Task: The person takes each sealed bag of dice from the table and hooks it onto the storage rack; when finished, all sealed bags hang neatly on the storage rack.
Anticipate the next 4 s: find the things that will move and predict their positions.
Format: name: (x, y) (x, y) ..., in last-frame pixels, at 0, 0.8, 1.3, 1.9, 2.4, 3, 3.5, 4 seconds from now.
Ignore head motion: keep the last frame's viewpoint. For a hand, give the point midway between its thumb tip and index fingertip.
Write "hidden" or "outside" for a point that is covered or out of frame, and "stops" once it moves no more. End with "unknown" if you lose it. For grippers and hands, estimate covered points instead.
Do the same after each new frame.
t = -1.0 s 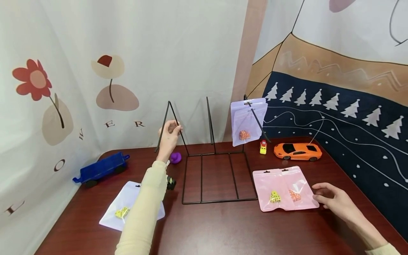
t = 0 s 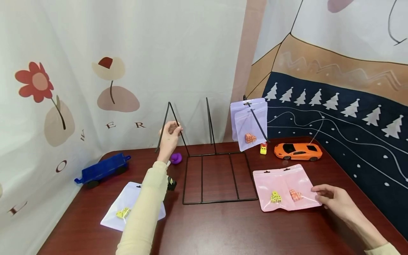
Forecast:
pink bag with orange dice: (298, 187) (308, 174) (306, 168) (306, 160) (315, 150) (306, 147) (297, 144) (288, 144)
right hand: (309, 195) (323, 184) (322, 180) (322, 174) (332, 168) (325, 166) (315, 163) (307, 164)

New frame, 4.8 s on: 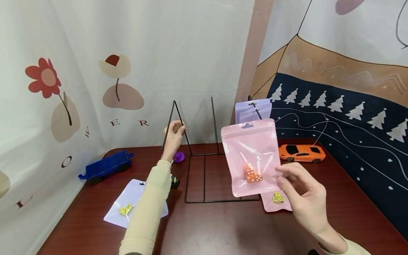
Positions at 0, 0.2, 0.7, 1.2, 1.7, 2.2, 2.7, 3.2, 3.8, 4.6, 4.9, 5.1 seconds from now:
pink bag with orange dice: (252, 157) (242, 164) (229, 170) (222, 164) (222, 153) (219, 142) (217, 132) (216, 129) (216, 124) stops
right hand: (272, 175) (263, 179) (250, 182) (243, 177) (240, 165) (235, 152) (232, 144) (229, 139) (226, 134) (244, 154) (260, 172) (270, 180)

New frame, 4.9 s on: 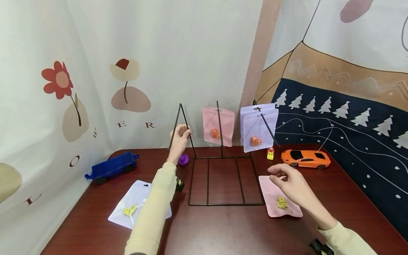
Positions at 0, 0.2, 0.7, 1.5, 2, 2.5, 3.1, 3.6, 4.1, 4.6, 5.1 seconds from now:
pink bag with yellow dice: (279, 196) (279, 196) (279, 196) (281, 197) (281, 196) (283, 194) (276, 184) (269, 180) (263, 187) (248, 186) (237, 177)
right hand: (264, 175) (274, 184) (289, 199) (291, 205) (290, 204) (288, 200) (282, 191) (272, 187) (267, 189) (258, 191) (246, 187)

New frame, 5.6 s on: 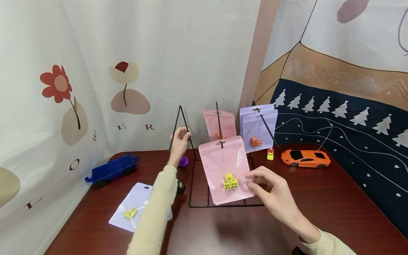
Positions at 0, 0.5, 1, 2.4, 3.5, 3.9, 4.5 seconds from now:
pink bag with yellow dice: (227, 170) (223, 160) (222, 152) (219, 136) stops
left hand: (184, 132) (185, 132) (184, 132) (184, 132) (184, 131) (181, 131) (146, 169)
right hand: (241, 181) (236, 170) (233, 163) (228, 146) (253, 185) (255, 197) (257, 197)

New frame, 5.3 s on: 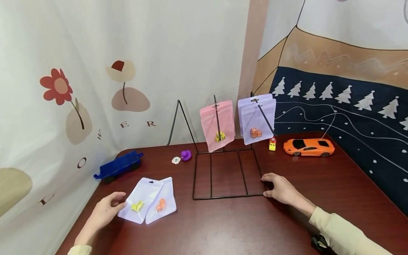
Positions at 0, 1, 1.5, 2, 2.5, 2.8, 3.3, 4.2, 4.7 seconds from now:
lavender bag with yellow dice: (140, 200) (141, 201) (141, 201) (144, 200) (148, 197) (154, 194) (164, 180) (166, 169) (166, 166)
left hand: (118, 200) (117, 207) (117, 208) (120, 205) (122, 202) (127, 199) (134, 190) (138, 181) (139, 178)

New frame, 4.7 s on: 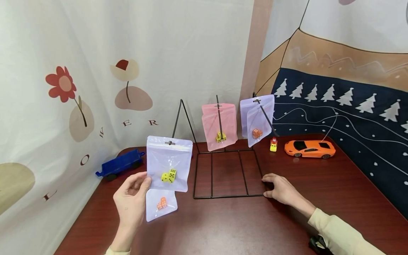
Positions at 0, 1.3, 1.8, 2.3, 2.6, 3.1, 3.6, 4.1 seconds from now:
lavender bag with yellow dice: (169, 164) (175, 151) (177, 146) (178, 143) (178, 142) (179, 136) (180, 130) (183, 126)
left hand: (142, 176) (151, 164) (154, 158) (155, 155) (155, 153) (159, 148) (162, 143) (165, 137)

